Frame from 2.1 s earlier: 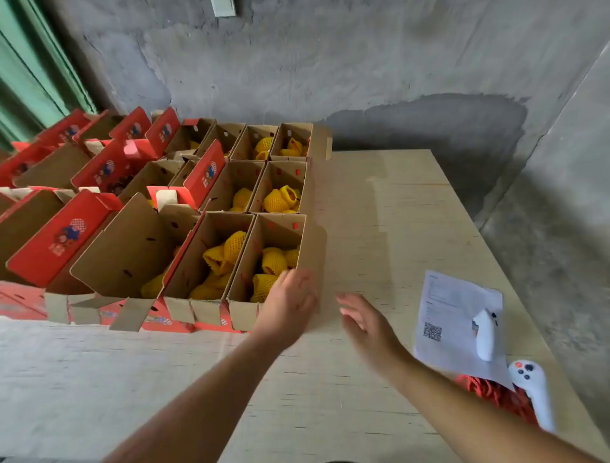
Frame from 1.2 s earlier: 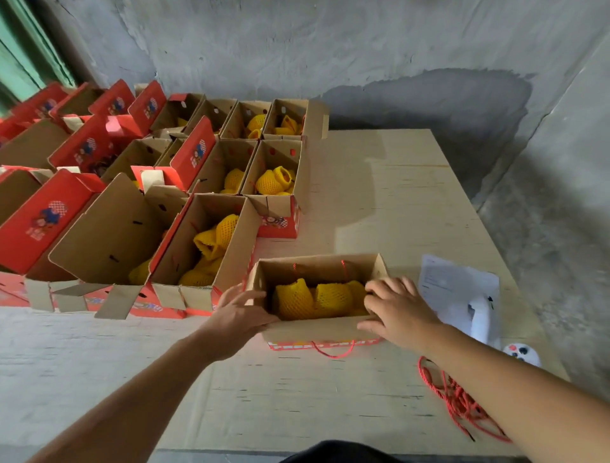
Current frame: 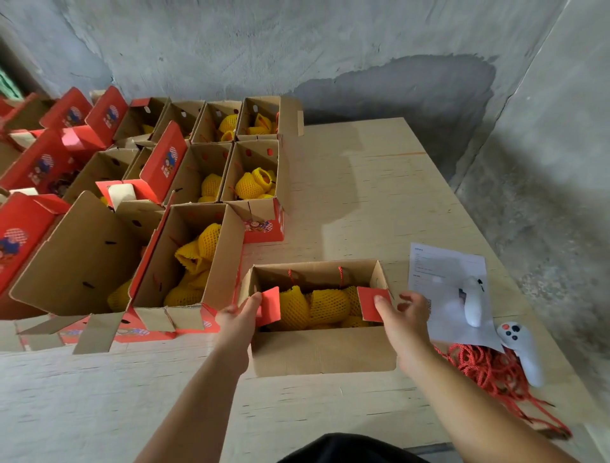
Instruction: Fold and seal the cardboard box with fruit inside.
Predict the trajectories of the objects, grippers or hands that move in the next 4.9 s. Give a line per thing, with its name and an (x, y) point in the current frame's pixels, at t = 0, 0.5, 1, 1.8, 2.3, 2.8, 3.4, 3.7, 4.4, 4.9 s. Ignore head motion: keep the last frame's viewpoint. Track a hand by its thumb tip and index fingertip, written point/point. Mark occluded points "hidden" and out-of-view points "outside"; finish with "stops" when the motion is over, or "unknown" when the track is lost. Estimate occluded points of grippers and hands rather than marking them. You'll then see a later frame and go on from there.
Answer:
red cardboard fruit box: (319, 313) (320, 313) (319, 312) (337, 313) (334, 318) (335, 318) (337, 313) (336, 313) (343, 311) (344, 317)
left hand: (261, 293)/(244, 309) (260, 287)/(211, 264) (271, 297)/(278, 281) (330, 347)/(292, 330) (263, 320)/(251, 317) (308, 360)/(262, 303) (307, 344)/(270, 300) (296, 339)/(271, 299) (337, 359)/(292, 335) (338, 366)/(304, 326)
right hand: (377, 296)/(396, 294) (374, 290)/(370, 257) (361, 301)/(360, 271) (359, 281)/(338, 253) (337, 282)/(344, 255) (342, 274)/(348, 246) (326, 344)/(322, 305) (313, 357)/(322, 295) (322, 293)/(328, 254) (340, 285)/(340, 257)

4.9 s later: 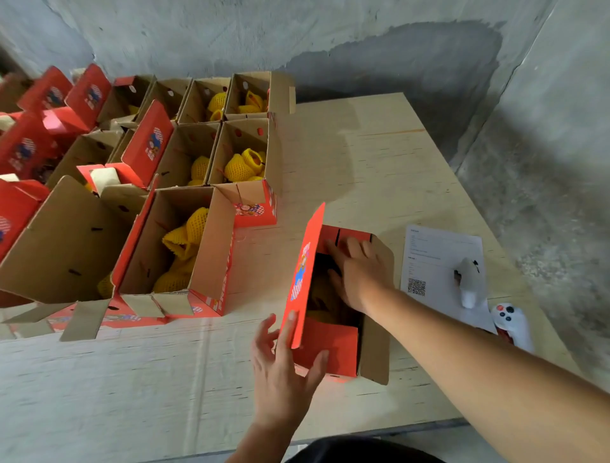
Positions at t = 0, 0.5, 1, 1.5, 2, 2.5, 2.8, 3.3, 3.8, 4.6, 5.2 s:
red cardboard fruit box: (331, 301) (331, 295) (330, 297) (330, 297) (329, 296) (336, 297) (336, 294) (343, 304) (351, 306) (347, 314) (365, 322)
left hand: (324, 350)/(289, 311) (328, 329)/(314, 296) (330, 318)/(286, 269) (330, 314)/(293, 265) (320, 307)/(298, 259) (336, 289)/(311, 269) (328, 287)/(311, 251) (342, 302)/(333, 265) (320, 328)/(346, 267) (307, 269)/(299, 251) (302, 289)/(303, 288)
right hand: (329, 269)/(330, 240) (349, 258)/(347, 243) (335, 259)/(349, 239) (332, 261)/(336, 236) (320, 256)/(335, 236) (386, 289)/(383, 296) (379, 253)/(358, 256) (329, 273)/(355, 243) (335, 274)/(358, 234) (324, 285)/(334, 252) (335, 290)/(324, 257)

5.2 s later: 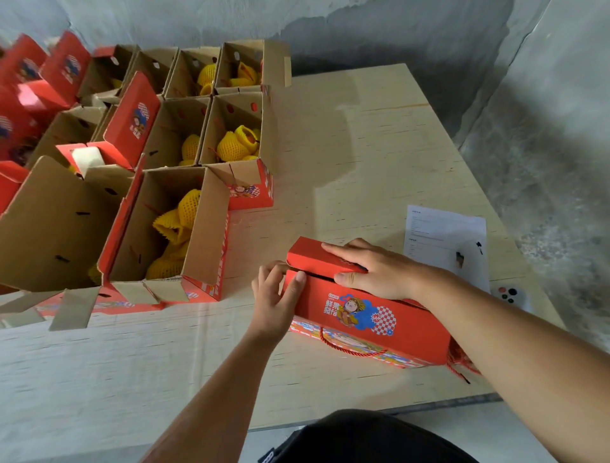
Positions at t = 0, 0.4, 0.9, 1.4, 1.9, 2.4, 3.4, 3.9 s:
red cardboard fruit box: (367, 307) (366, 307) (371, 310) (368, 309) (363, 305) (362, 306) (345, 292) (347, 291)
left hand: (301, 274)/(302, 273) (297, 274)/(287, 257) (333, 325)/(322, 262) (328, 325)/(311, 276) (316, 267)/(310, 228) (320, 272)/(332, 241) (334, 252)/(299, 220) (350, 271)/(307, 219)
right hand: (336, 275)/(324, 241) (338, 282)/(323, 246) (339, 261)/(333, 231) (364, 287)/(351, 251) (358, 284)/(349, 243) (363, 288)/(349, 255) (342, 280)/(360, 234) (334, 236)/(355, 204)

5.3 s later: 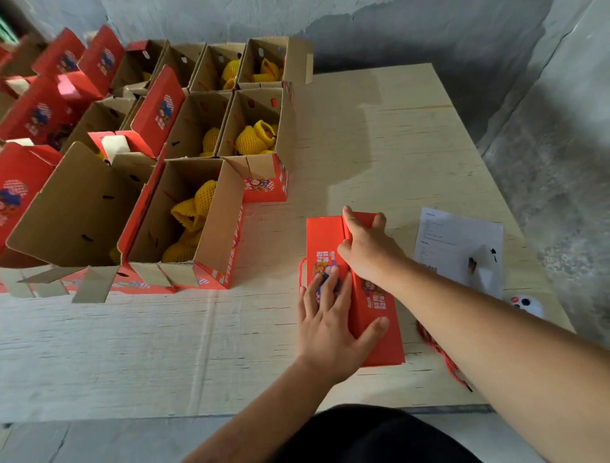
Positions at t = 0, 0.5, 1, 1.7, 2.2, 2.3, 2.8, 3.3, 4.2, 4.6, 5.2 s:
red cardboard fruit box: (353, 288) (352, 285) (356, 297) (351, 302) (353, 302) (354, 302) (357, 300) (356, 300) (359, 298) (340, 286) (346, 235)
left hand: (383, 316)/(348, 269) (362, 317)/(344, 306) (388, 348)/(381, 312) (334, 273)/(341, 235) (335, 270)/(337, 230) (333, 273)/(315, 223) (340, 333)/(341, 273) (337, 337)/(340, 277) (336, 265)/(308, 226) (324, 235)/(290, 202) (329, 243)/(319, 221)
right hand: (346, 241)/(349, 205) (341, 267)/(358, 215) (358, 289)/(340, 247) (381, 301)/(373, 263) (380, 301)/(373, 260) (378, 302)/(375, 260) (380, 291)/(370, 252) (376, 299)/(375, 253) (381, 283)/(385, 250) (363, 284)/(384, 258) (341, 265)/(364, 217)

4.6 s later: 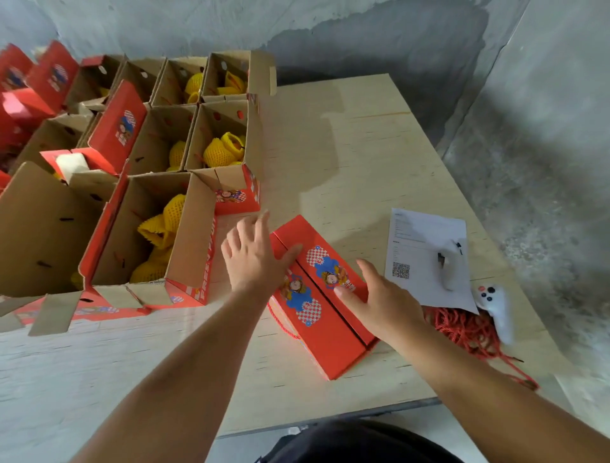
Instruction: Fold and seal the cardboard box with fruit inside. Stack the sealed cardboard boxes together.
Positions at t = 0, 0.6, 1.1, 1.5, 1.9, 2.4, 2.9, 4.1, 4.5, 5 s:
red cardboard fruit box: (319, 291) (321, 240) (330, 167) (327, 130) (330, 135) stops
red cardboard fruit box: (225, 153) (225, 153) (225, 153) (225, 153) (225, 153) (246, 157) (276, 190) (308, 296) (311, 294) (312, 288)
left hand: (298, 241)/(262, 211) (304, 249)/(293, 228) (319, 160)/(311, 145) (316, 119)/(310, 110) (271, 152)/(250, 132) (268, 197)/(263, 172) (247, 236)/(249, 200) (230, 270)/(226, 283) (165, 273)/(185, 261) (239, 261)/(235, 267)
right hand: (340, 287)/(359, 260) (317, 269)/(335, 221) (330, 204)/(328, 158) (327, 161)/(324, 119) (307, 181)/(299, 144) (270, 194)/(258, 165) (309, 201)/(312, 202) (360, 267)/(364, 261) (375, 273)/(394, 256) (396, 237)/(380, 247)

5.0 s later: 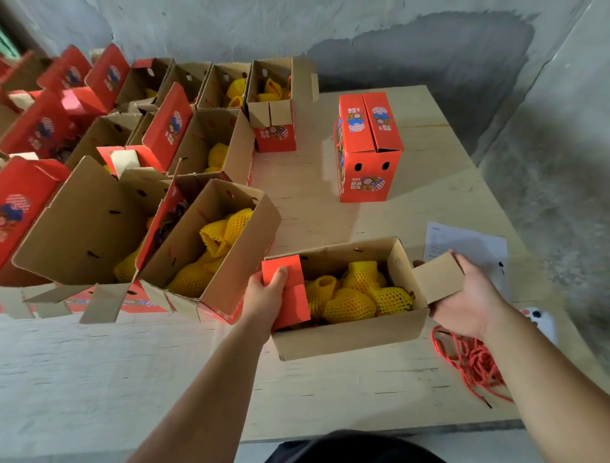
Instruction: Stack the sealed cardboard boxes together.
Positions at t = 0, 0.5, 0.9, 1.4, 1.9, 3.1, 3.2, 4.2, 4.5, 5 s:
left hand: (280, 265)/(273, 271) (274, 269)/(275, 252) (276, 260)/(279, 267) (307, 286)/(293, 258) (313, 288)/(304, 246) (368, 322)/(354, 264) (379, 322)/(376, 273) (373, 302)/(375, 295) (330, 264)/(324, 257) (334, 335)/(308, 275)
right hand: (444, 252)/(426, 261) (391, 262)/(379, 257) (381, 269)/(385, 267) (375, 276)/(384, 243) (367, 282)/(359, 241) (396, 333)/(394, 306) (395, 330)/(390, 301) (432, 308)/(419, 304) (391, 266)/(406, 276) (358, 324)/(371, 268)

